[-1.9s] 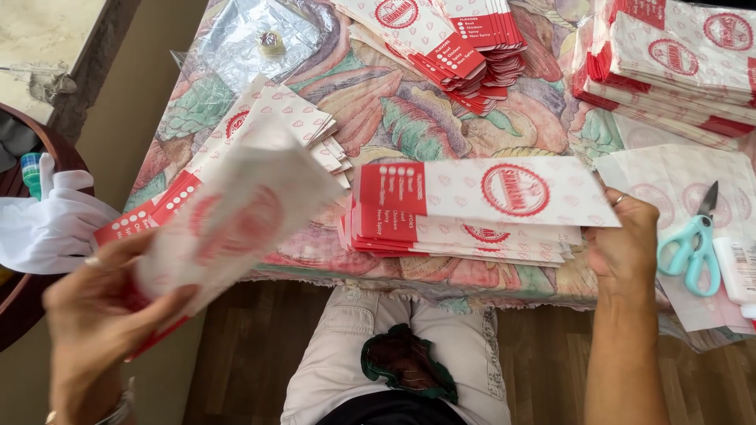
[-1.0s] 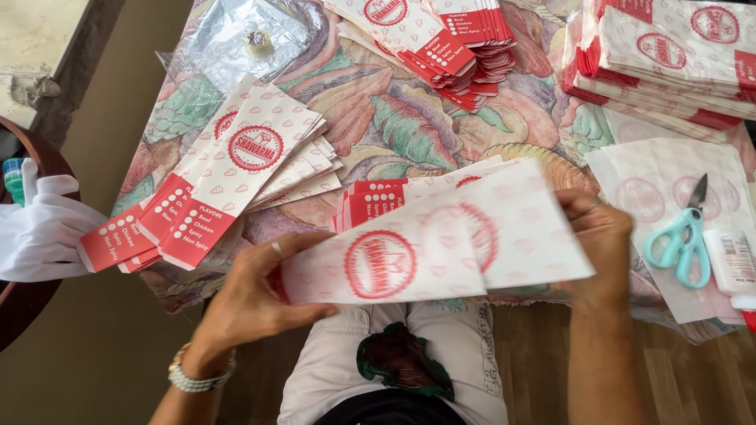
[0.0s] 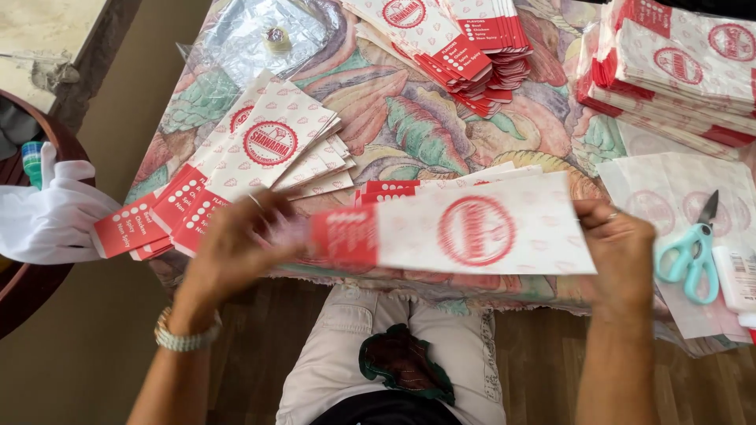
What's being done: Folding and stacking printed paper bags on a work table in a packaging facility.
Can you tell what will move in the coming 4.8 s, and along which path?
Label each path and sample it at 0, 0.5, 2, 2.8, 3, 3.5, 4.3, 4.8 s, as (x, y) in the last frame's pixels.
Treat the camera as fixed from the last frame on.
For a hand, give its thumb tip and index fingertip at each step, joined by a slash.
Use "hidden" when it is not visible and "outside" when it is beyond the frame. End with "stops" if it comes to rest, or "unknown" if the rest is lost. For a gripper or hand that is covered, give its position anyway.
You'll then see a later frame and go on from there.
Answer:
red and white printed paper bag: hidden hidden (504, 205) (447, 191) (447, 191) hidden hidden hidden
red and white printed paper bag: hidden hidden hidden hidden hidden (473, 207) (440, 179) (440, 179)
red and white printed paper bag: (254, 165) (253, 167) (368, 250) (401, 257) (411, 258) (219, 224) (397, 248) (398, 239)
left hand: (306, 245)/(303, 205) (259, 205)/(219, 144) (307, 297)/(326, 232) (351, 310)/(357, 238) (354, 312)/(359, 233) (178, 311)/(150, 227) (344, 297)/(351, 224) (345, 278)/(361, 211)
right hand: (559, 224)/(564, 202) (571, 217)/(570, 210) (560, 204)/(575, 193) (490, 240)/(500, 218) (505, 234)/(510, 212) (567, 216)/(573, 205) (471, 237)/(486, 207) (555, 212)/(572, 190)

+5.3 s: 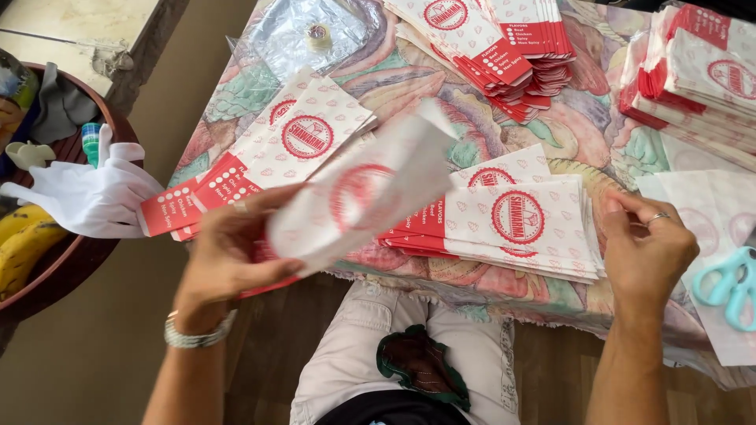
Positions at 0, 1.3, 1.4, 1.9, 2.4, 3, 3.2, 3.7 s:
red and white printed paper bag: (348, 203) (495, 220) (480, 219) (480, 219) (480, 219) (480, 219) (480, 219) hidden
red and white printed paper bag: (289, 153) (289, 153) (289, 153) (289, 153) (289, 150) (444, 193) (450, 207) (415, 229)
left hand: (303, 265)/(303, 194) (331, 188)/(296, 138) (326, 184)/(289, 139) (282, 165)/(291, 158) (298, 173)/(313, 103) (401, 231)/(415, 168) (415, 259)/(428, 165) (371, 262)/(400, 193)
right hand: (616, 202)/(617, 192) (592, 213)/(603, 190) (617, 214)/(613, 178) (471, 250)/(476, 187) (472, 271)/(483, 193) (527, 194)/(543, 160) (533, 210)/(548, 186) (588, 210)/(602, 185)

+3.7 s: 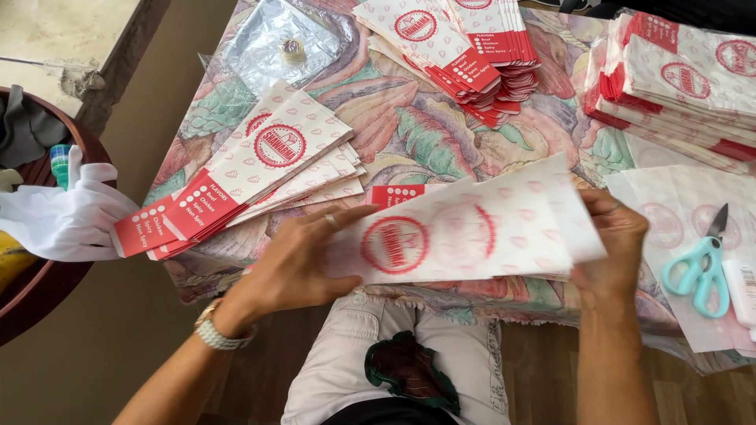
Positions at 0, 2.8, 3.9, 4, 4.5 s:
red and white printed paper bag: hidden (666, 209) (467, 196) stops
red and white printed paper bag: (390, 246) (474, 198) (450, 253) (452, 255) (454, 263)
left hand: (352, 277)/(378, 208) (418, 262)/(415, 148) (412, 315)/(409, 213) (413, 323)/(410, 216) (404, 304)/(416, 229)
right hand: (560, 214)/(572, 189) outside (533, 252)/(526, 232) (535, 251)/(526, 232) (516, 259)/(522, 235)

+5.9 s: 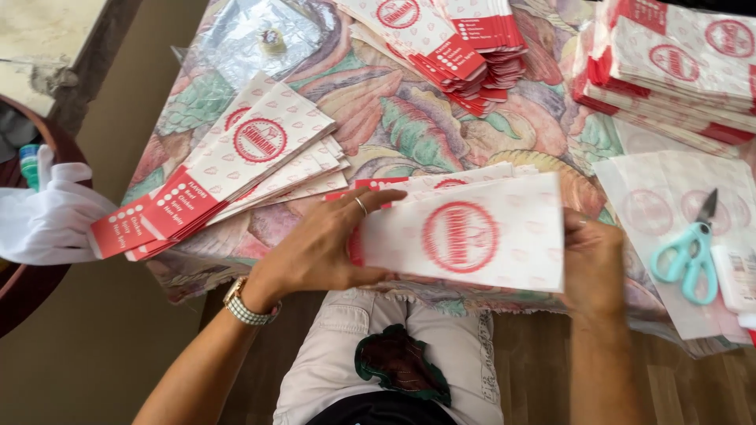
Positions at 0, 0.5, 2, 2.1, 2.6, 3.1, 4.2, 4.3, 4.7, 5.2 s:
red and white printed paper bag: (449, 236) (475, 246) (475, 246) (475, 246) hidden hidden hidden hidden hidden hidden
red and white printed paper bag: hidden hidden (484, 212) (467, 199) (492, 223) hidden hidden hidden hidden hidden
red and white printed paper bag: hidden hidden hidden hidden hidden (516, 235) (459, 208) (459, 208) (459, 208) hidden
red and white printed paper bag: (240, 163) (246, 161) (356, 248) (288, 239) (374, 250) (406, 263) (403, 272) (399, 269) (391, 265) (344, 254)
left hand: (387, 273)/(398, 192) (267, 189)/(227, 140) (315, 291)/(319, 211) (261, 284)/(250, 208) (340, 294)/(337, 216) (367, 310)/(371, 227) (382, 320)/(383, 233) (379, 317)/(379, 232) (372, 315)/(371, 229) (326, 301)/(328, 227)
right hand: (522, 240)/(529, 215) (574, 223)/(581, 200) (523, 225)/(536, 210) (539, 217)/(550, 210) (531, 230)/(529, 212) (531, 237)/(535, 223) (489, 250)/(494, 234) (495, 240)/(497, 232) (480, 246)/(483, 232) (527, 225)/(530, 210)

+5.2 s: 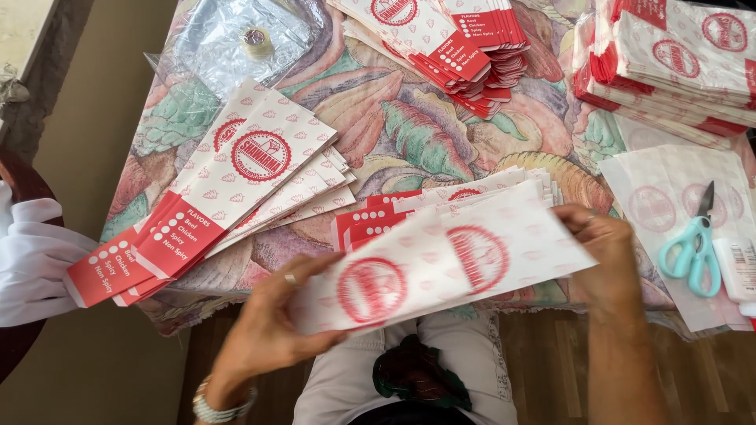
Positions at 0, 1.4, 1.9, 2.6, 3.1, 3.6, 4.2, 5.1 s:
red and white printed paper bag: (496, 248) (481, 205) hidden hidden hidden hidden hidden hidden
red and white printed paper bag: hidden hidden (483, 209) (463, 211) hidden hidden hidden hidden
red and white printed paper bag: hidden hidden hidden hidden (483, 209) (461, 215) hidden hidden
red and white printed paper bag: (366, 289) (421, 286) (297, 265) (414, 292) (274, 269) (427, 283) (441, 240) (432, 226)
left hand: (344, 336)/(339, 254) (418, 344)/(409, 251) (288, 331)/(262, 260) (410, 355)/(397, 259) (263, 336)/(231, 281) (404, 344)/(396, 252) (425, 288)/(431, 210) (296, 189)/(248, 192)
right hand: (538, 231)/(541, 216) (510, 260)/(512, 237) (579, 217)/(588, 201) (504, 269)/(505, 253) (577, 218)/(586, 206) (550, 254)/(534, 230) (547, 238)/(550, 227) (476, 249)/(475, 199)

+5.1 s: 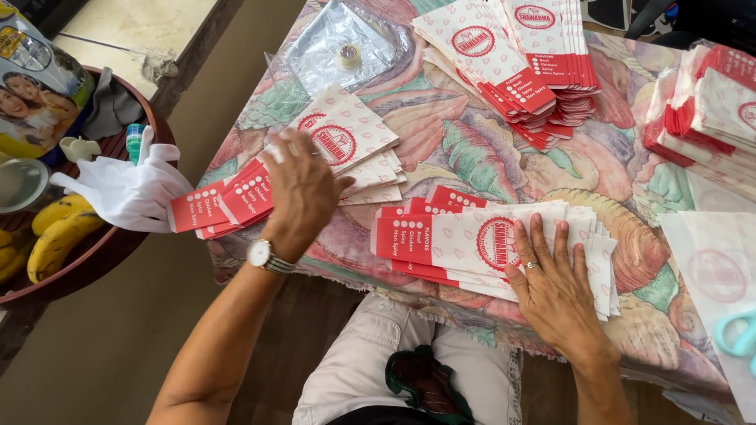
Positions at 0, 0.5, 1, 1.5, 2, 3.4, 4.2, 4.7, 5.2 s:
red and white printed paper bag: hidden hidden hidden hidden (565, 267) (502, 222) hidden hidden hidden
red and white printed paper bag: (317, 157) (317, 157) (327, 148) (473, 249) (471, 262) (455, 278) (423, 270) (516, 252) (508, 251)
left hand: (357, 181)/(318, 175) (338, 179)/(294, 136) (335, 169)/(294, 120) (442, 285)/(439, 208) (445, 299)/(447, 228) (421, 322)/(428, 247) (387, 305)/(390, 241) (339, 213)/(320, 171) (314, 208)/(291, 149)
right hand: (511, 271)/(520, 223) (509, 273)/(517, 224) (536, 261)/(541, 220) (584, 235)/(558, 228) (569, 258)/(574, 244) (544, 282)/(553, 263) (576, 267)/(580, 245) (623, 262)/(630, 251) (637, 265)/(638, 253)

